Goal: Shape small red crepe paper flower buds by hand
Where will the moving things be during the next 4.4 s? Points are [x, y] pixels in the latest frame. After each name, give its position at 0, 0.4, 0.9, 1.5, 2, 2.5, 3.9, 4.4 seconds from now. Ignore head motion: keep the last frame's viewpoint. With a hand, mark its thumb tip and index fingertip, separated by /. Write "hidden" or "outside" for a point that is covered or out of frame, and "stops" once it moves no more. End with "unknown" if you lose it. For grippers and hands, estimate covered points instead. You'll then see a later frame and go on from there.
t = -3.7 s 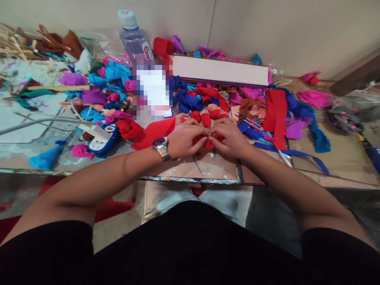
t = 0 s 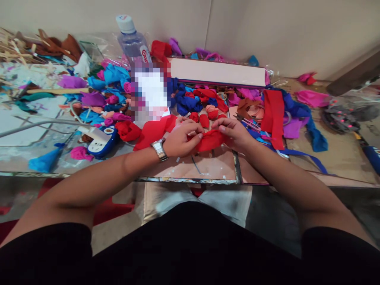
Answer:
long red crepe paper strip: [208, 142] [208, 142] [209, 141] [208, 131] [208, 133] [208, 137] [213, 124] [207, 134]
left hand: [202, 135]/[201, 138] [201, 136]/[200, 138] [201, 135]/[200, 138] [199, 128]/[198, 130] [202, 129]/[198, 134] [203, 131]/[198, 137] [193, 128]/[195, 128] [193, 134]/[194, 132]
right hand: [217, 129]/[214, 127] [219, 124]/[215, 128] [225, 118]/[217, 126] [215, 139]/[208, 129] [214, 137]/[205, 140] [219, 138]/[208, 143] [252, 100]/[245, 102] [227, 117]/[221, 116]

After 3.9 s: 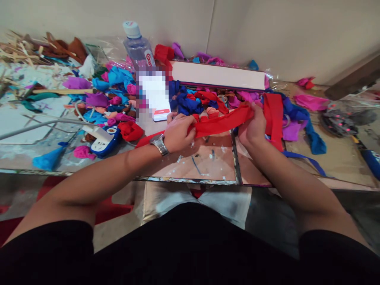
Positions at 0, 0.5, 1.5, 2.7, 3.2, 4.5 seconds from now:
long red crepe paper strip: [214, 125] [207, 136] [204, 145] stops
left hand: [194, 129]/[195, 129] [194, 135]/[195, 133] [200, 138]/[200, 139] [202, 139]/[201, 142] [203, 139]/[200, 143] [204, 136]/[201, 143]
right hand: [252, 103]/[245, 105] [227, 119]/[221, 118] [209, 142]/[208, 140] [207, 143]/[206, 141] [207, 141]/[206, 141] [207, 139]/[205, 139]

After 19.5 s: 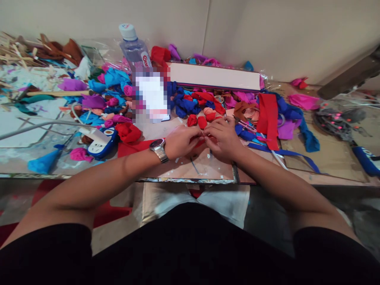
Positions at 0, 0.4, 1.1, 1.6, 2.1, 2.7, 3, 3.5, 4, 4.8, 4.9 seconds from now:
left hand: [202, 138]/[201, 139] [200, 138]/[201, 138] [199, 138]/[201, 138] [195, 138]/[199, 135] [188, 132]/[194, 131] [201, 142]/[200, 138] [197, 142]/[198, 138] [200, 139]/[201, 140] [199, 139]/[202, 140] [201, 130]/[198, 136] [202, 130]/[199, 136]
right hand: [205, 137]/[204, 138] [204, 137]/[204, 138] [205, 137]/[205, 137] [209, 134]/[208, 135] [212, 132]/[211, 132] [207, 135]/[205, 135] [208, 135]/[206, 135] [206, 138]/[206, 139] [206, 137]/[205, 138] [209, 137]/[209, 139] [211, 136]/[209, 138]

